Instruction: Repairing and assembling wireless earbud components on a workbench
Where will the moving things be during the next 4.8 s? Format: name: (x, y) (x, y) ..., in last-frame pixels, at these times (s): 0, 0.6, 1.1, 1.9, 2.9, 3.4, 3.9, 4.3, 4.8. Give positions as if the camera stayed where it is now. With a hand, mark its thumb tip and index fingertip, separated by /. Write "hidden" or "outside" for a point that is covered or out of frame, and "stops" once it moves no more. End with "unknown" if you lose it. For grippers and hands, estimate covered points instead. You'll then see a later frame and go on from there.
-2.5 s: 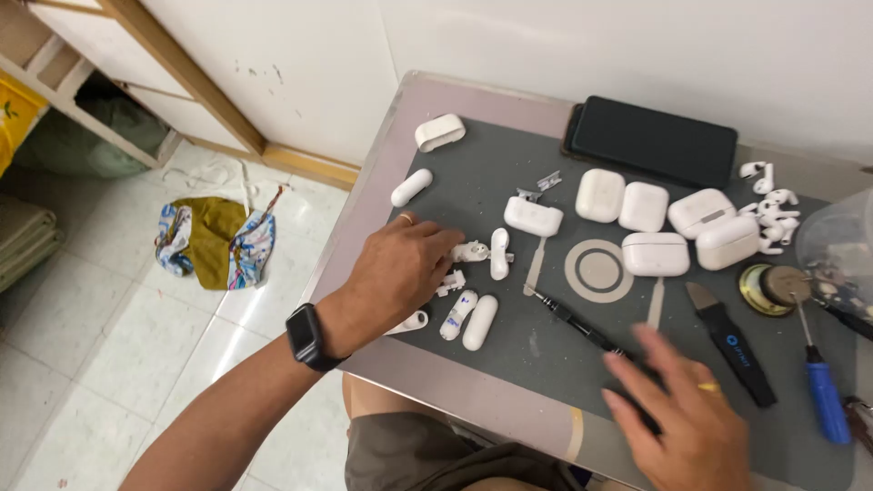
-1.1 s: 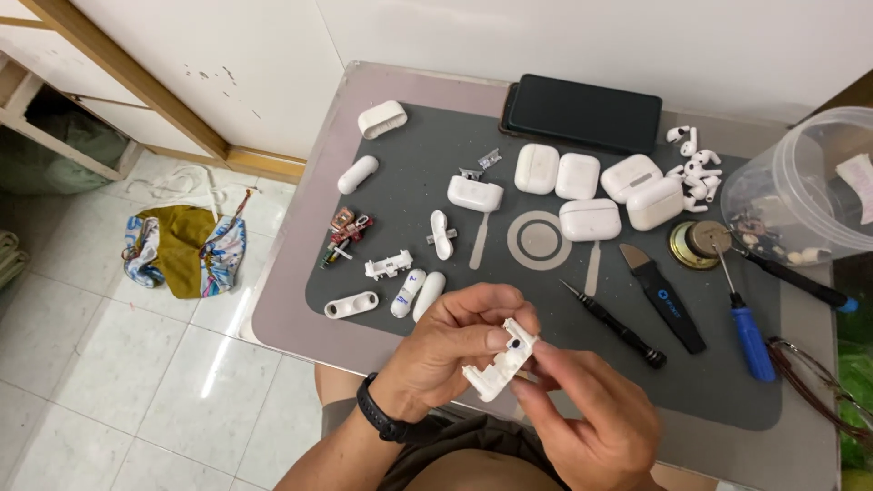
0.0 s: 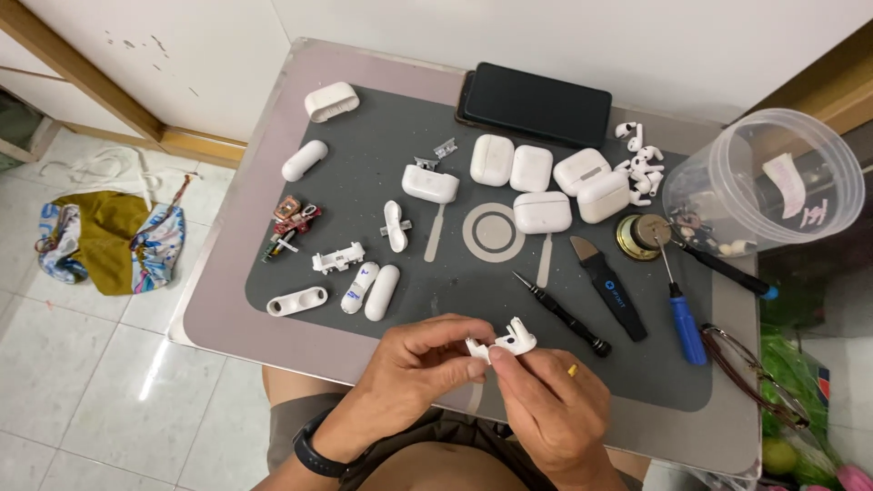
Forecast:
white inner case frame with earbud wells: (502, 342) (492, 328) (497, 323) (528, 334) (550, 344) stops
white lid liner with blue writing: (360, 286) (360, 286) (360, 286) (440, 287) (526, 294) stops
white contoured lid liner: (394, 226) (394, 226) (394, 226) (394, 226) (371, 206) (357, 212) (357, 212) (354, 207) (351, 219)
gray metal hinge strip: (405, 225) (405, 225) (405, 225) (405, 225) (405, 225) (496, 291) stops
black precision screwdriver: (563, 315) (547, 311) (616, 336) (594, 327) stops
left hand: (484, 365)/(498, 339) (463, 335)/(487, 328) (374, 312)/(375, 299) (409, 315)/(427, 287) (376, 219)/(375, 210) (500, 300)/(507, 275) (341, 198)/(336, 178) (334, 216)/(353, 197) (327, 227)/(347, 203)
right hand: (505, 351)/(494, 352) (555, 334)/(552, 324) (628, 363)/(637, 349) (547, 331)/(530, 330) (565, 369)/(565, 348) (583, 367)/(577, 352) (585, 444)/(578, 435) (541, 456)/(502, 429) (532, 455)/(499, 411)

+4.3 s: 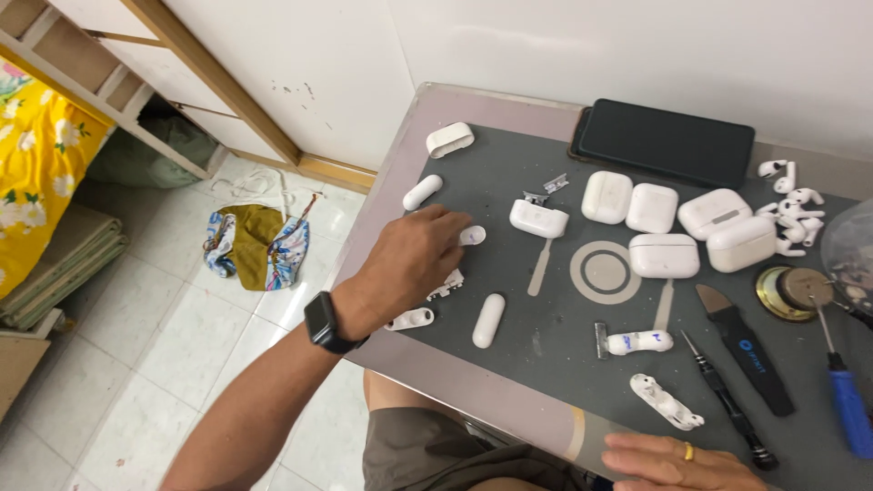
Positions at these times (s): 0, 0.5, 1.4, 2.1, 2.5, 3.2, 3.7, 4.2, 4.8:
white oval lid shell: (423, 191) (423, 191) (423, 191) (415, 181) (436, 196) (416, 216) stops
white notched charging case body: (539, 218) (539, 218) (539, 218) (539, 218) (539, 218) (539, 218) (539, 218) (501, 210) (508, 243)
left hand: (451, 244)/(469, 228) (448, 254)/(468, 235) (395, 255)/(388, 226) (401, 180)/(425, 163) (427, 193)/(448, 179) (413, 215)/(409, 196) (517, 230)/(535, 189) (492, 227)/(501, 210) (484, 250)/(506, 227)
right hand: outside/(606, 479) outside/(605, 459) (644, 468)/(611, 438) (666, 458)/(621, 430) (662, 455)/(653, 439) (677, 443)/(663, 436) (745, 444)/(724, 437) (777, 456)/(744, 453) (755, 443)/(733, 437)

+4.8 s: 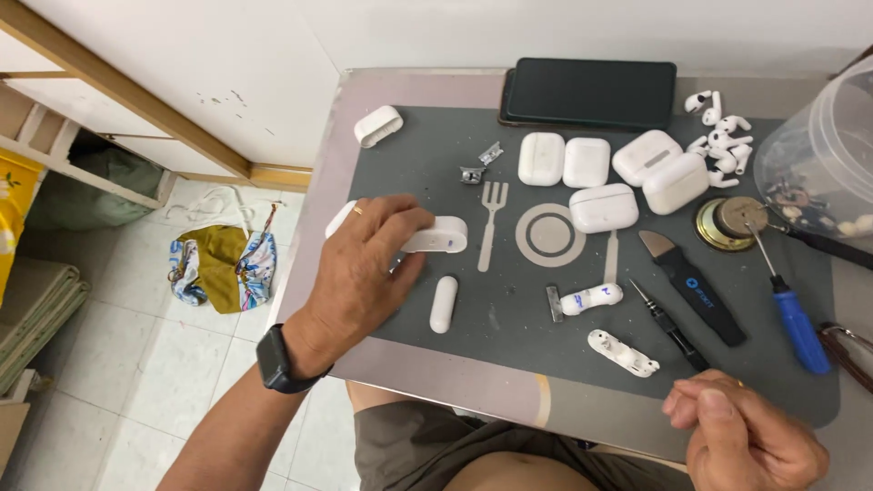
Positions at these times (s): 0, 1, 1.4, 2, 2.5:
white notched charging case body: (435, 235) (433, 213) stops
hollow off-white charging case shell: (378, 125) (384, 125) (381, 158) (410, 206) (487, 292)
left hand: (415, 245)/(428, 219) (390, 146)/(388, 104) (373, 163)/(380, 134) (379, 203)/(410, 190) (481, 312)/(481, 271)
right hand: (708, 390)/(687, 387) (704, 378)/(676, 380) (696, 381)/(664, 391) (695, 379)/(665, 385) (706, 391)/(686, 389)

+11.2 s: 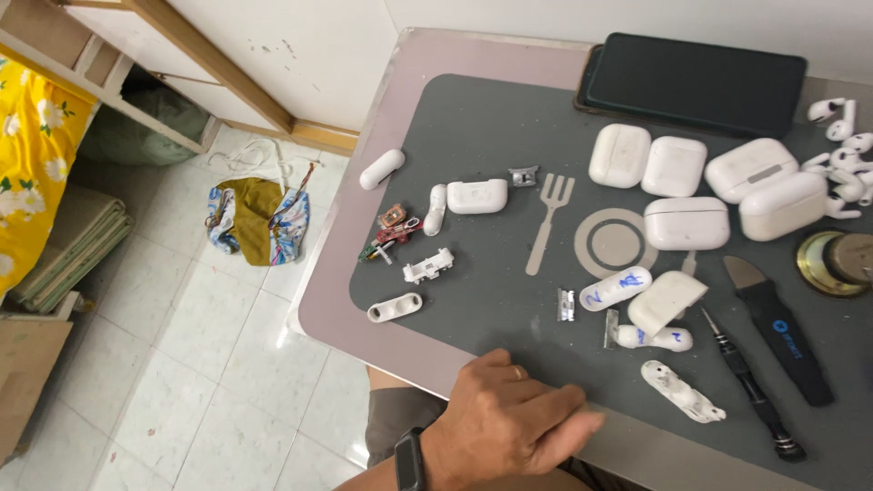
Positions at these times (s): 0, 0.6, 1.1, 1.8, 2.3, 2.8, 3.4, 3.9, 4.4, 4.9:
white oval lid shell with blue writing inside: (615, 288) (615, 288) (634, 281) (618, 283) (590, 264) (682, 475) (584, 421) (588, 402) (591, 384) (577, 375)
shiny silver hinge: (566, 304) (566, 304) (566, 304) (566, 304) (566, 304) (566, 304) (544, 299) (555, 339) (558, 357) (584, 375)
left hand: (597, 414)/(572, 407) (604, 418)/(590, 406) (680, 327)/(686, 316) (626, 334)/(623, 317) (595, 308)/(593, 291) outside (536, 310)/(533, 308) (550, 347)/(555, 343) (545, 364)/(556, 351) (561, 391)/(578, 373)

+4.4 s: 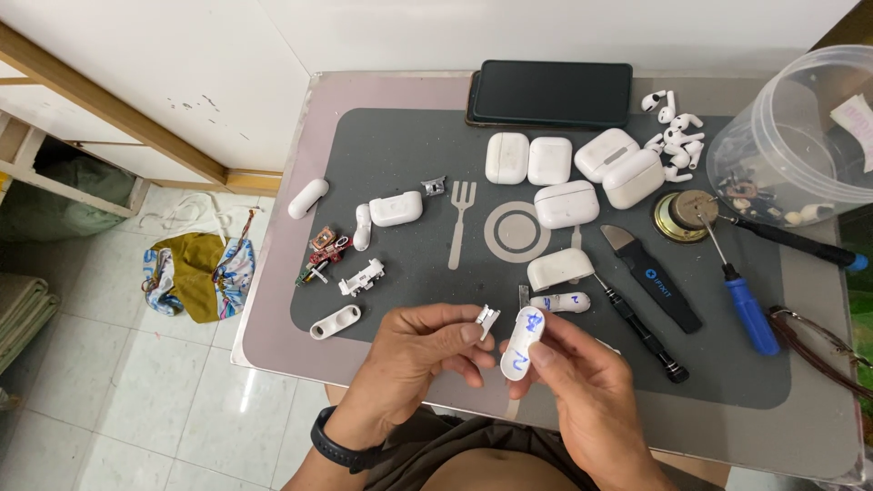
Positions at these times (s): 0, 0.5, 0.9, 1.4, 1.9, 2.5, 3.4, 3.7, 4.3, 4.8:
white oval lid shell with blue writing inside: (522, 342) (511, 339) (506, 339) (505, 340) (510, 337) (507, 338) (493, 349) stops
shiny silver hinge: (487, 321) (504, 325) (497, 332) (494, 330) (493, 328) (495, 330) hidden hidden hidden hidden
left hand: (477, 329)/(487, 318) (489, 344)/(499, 325) (496, 343)/(496, 324) (484, 333)/(489, 345) (488, 336)/(484, 352) (496, 337)/(490, 358) (483, 346)/(476, 369) (479, 342)/(472, 366) (479, 342)/(468, 365) (482, 342)/(487, 347)
right hand: (535, 349)/(526, 310) (524, 346)/(518, 310) (517, 348)/(516, 307) (512, 351)/(518, 309) (514, 354)/(526, 306) (511, 359)/(524, 311) (497, 374)/(505, 330) (491, 379)/(493, 328) (493, 379)/(495, 325) (496, 376)/(497, 317)

